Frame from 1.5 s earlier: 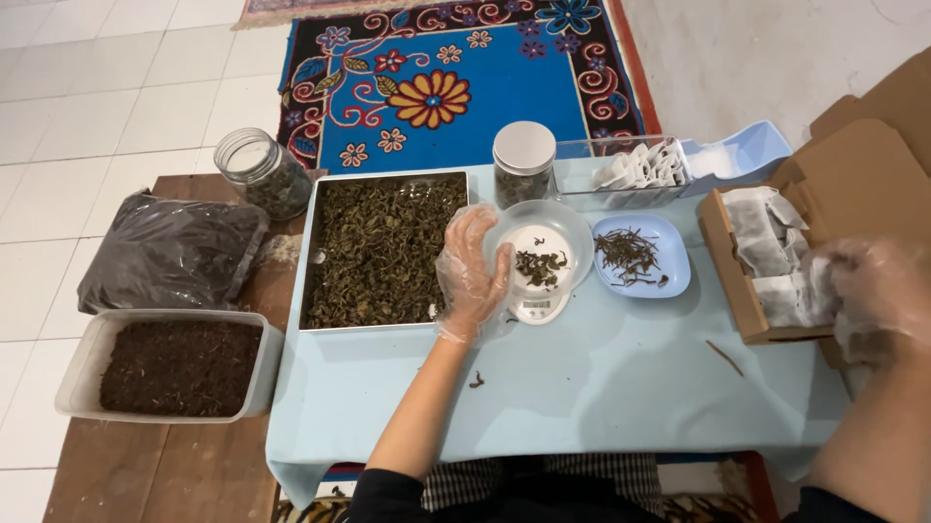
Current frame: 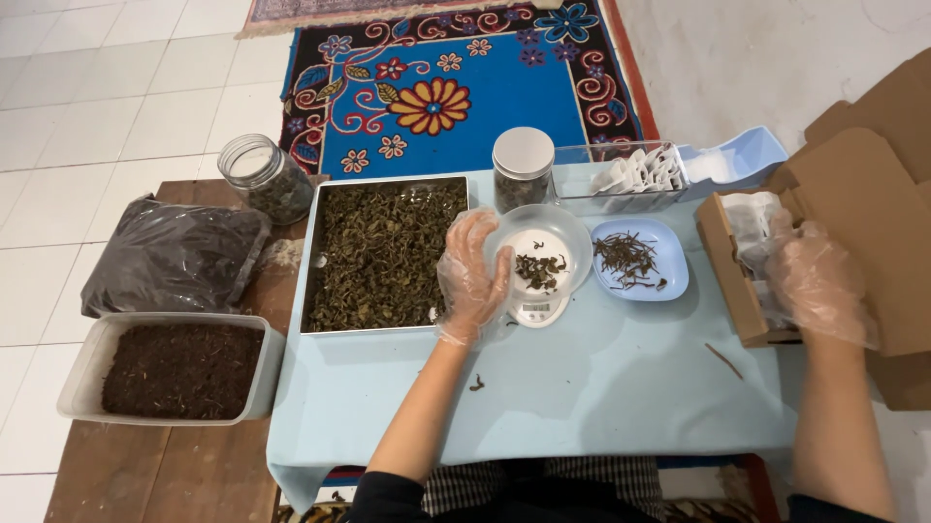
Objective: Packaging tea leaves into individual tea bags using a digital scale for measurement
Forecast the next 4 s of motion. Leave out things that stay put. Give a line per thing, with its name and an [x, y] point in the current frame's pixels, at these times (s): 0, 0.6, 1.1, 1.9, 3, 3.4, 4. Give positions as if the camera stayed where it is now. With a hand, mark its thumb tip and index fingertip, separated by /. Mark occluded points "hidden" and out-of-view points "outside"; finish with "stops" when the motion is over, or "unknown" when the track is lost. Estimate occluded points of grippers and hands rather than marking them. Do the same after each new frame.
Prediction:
white filled tea bag: [781, 232] [782, 227] [774, 243] [794, 251] stops
small bunch of white tea bags: [617, 176] [617, 176] [617, 176] [617, 176] [612, 174] [612, 175] [640, 153]
right hand: [786, 245]/[784, 220] [796, 238]/[801, 247] [781, 201]/[793, 239] [596, 229]/[589, 228] [632, 173]/[642, 175] [611, 167]/[634, 166] [652, 153]/[663, 151]

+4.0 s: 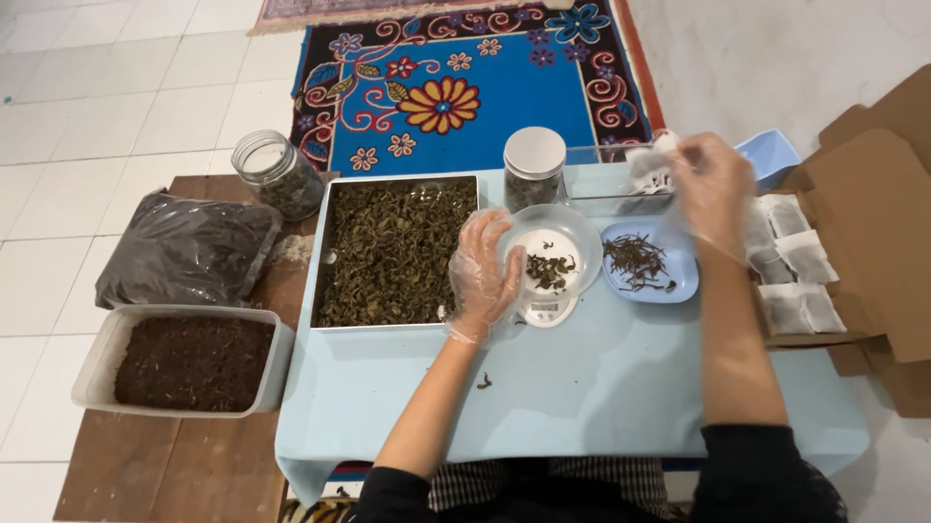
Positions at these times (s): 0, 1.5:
small bunch of white tea bags: [652, 157] [761, 268]
right hand: [664, 157]/[675, 155] [760, 266]/[760, 257]

